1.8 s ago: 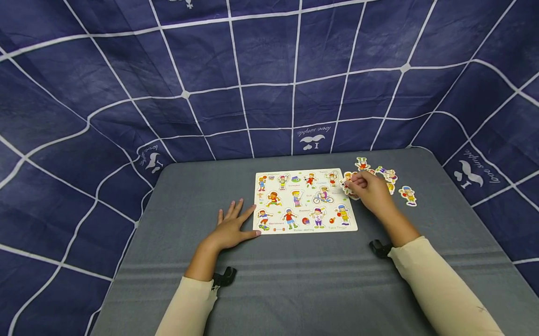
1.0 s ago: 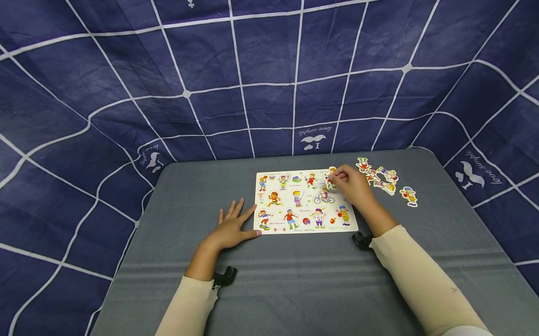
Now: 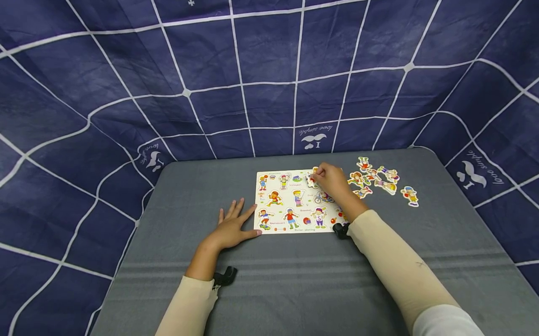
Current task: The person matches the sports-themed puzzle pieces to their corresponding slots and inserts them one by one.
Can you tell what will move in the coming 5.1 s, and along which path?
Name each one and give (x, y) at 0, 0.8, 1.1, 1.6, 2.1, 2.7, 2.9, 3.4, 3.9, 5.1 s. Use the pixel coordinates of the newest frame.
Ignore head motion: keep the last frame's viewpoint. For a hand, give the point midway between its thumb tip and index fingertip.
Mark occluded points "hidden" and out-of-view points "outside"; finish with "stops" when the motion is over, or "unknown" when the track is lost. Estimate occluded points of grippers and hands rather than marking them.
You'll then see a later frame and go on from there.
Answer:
right hand: (313, 176) (311, 178) (311, 178) (312, 179) (310, 179) (312, 174) (314, 173) (321, 172) (335, 171) (362, 180)

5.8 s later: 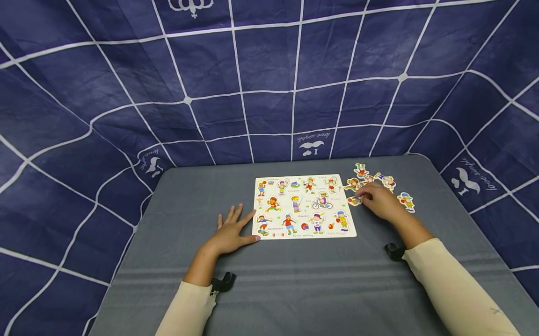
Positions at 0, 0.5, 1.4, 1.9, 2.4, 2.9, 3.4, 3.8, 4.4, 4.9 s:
basketball player puzzle piece: (355, 201) (354, 200) (357, 197) (353, 196) (347, 192) (336, 190) (324, 189) (310, 188) (293, 186) (279, 184)
right hand: (359, 199) (360, 201) (357, 200) (353, 197) (347, 193) (334, 192) (321, 191) (307, 190) (290, 189) (275, 187)

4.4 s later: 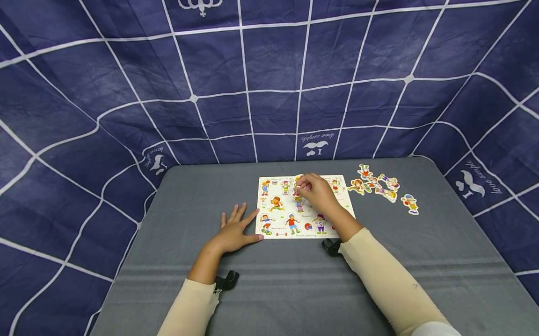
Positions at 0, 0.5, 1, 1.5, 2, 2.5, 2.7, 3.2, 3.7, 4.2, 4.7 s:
basketball player puzzle piece: (298, 186) (284, 184) (273, 182) (267, 184) stops
right hand: (294, 189) (280, 187) (269, 186) (262, 187) (261, 188) (262, 188) (262, 188) (262, 189) (261, 187) (260, 184) (265, 179)

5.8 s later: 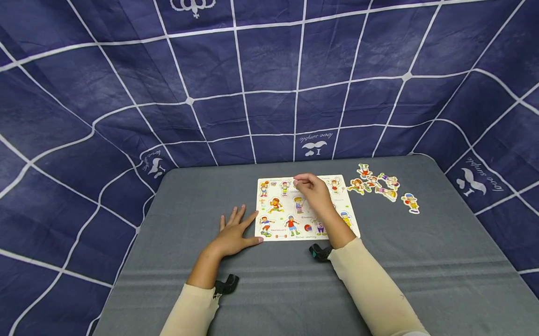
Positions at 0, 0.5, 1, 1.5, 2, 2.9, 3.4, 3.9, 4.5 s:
right hand: (292, 180) (307, 180) (323, 179) (339, 179) (352, 180) (356, 183) stops

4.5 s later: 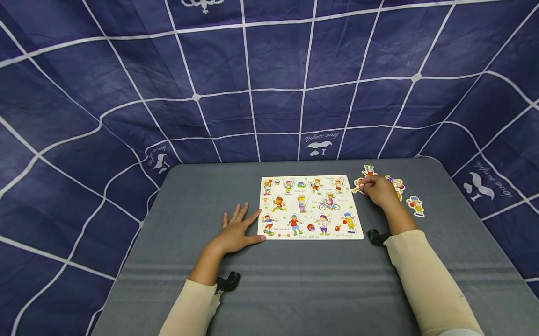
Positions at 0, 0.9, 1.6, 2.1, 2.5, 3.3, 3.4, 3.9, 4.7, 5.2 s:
running child puzzle piece: (360, 186) (360, 184) (350, 184) (337, 186) (327, 187) (306, 191) (303, 192) (289, 195) (278, 200) (278, 203)
right hand: (362, 186) (363, 186) (353, 185) (340, 186) (330, 187) (306, 192) (304, 193) (289, 195) (275, 202) (276, 204)

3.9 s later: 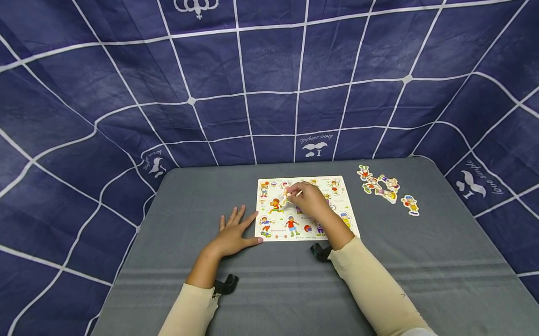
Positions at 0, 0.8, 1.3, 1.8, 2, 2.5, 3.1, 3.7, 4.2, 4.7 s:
running child puzzle piece: (286, 196) (274, 201) stops
right hand: (285, 197) (272, 203) (272, 205) (272, 207) (272, 207) (273, 207) (274, 197) (279, 193) (291, 191) (305, 189)

